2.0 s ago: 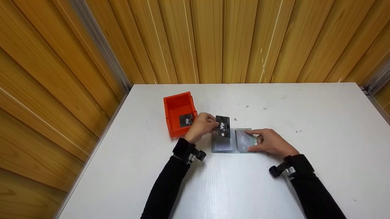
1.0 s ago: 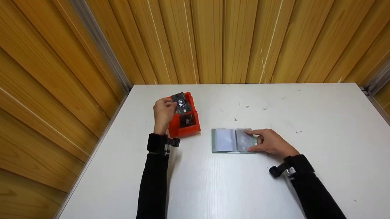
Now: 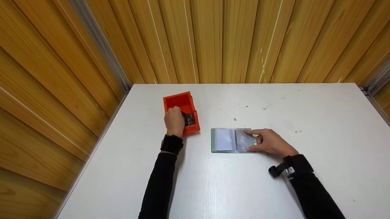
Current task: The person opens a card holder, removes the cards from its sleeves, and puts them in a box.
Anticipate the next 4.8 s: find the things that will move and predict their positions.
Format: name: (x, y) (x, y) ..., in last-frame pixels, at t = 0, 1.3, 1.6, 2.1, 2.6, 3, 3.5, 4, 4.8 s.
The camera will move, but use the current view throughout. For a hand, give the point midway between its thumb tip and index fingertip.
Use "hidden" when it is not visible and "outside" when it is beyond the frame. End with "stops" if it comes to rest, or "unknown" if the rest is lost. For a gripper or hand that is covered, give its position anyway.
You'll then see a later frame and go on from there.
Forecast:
left hand: (182, 115) (185, 107) (218, 114) (231, 139) (230, 139) (232, 125) (238, 139) (241, 141) (241, 137)

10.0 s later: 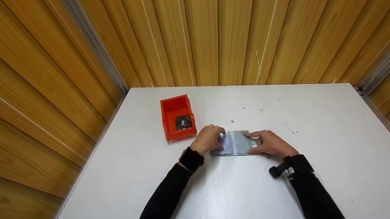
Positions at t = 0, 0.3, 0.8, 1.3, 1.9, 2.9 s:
left hand: (228, 144) (228, 145) (227, 144) (229, 142) (237, 141) (223, 143)
right hand: (249, 145) (249, 150) (250, 152) (249, 152) (237, 153) (253, 146)

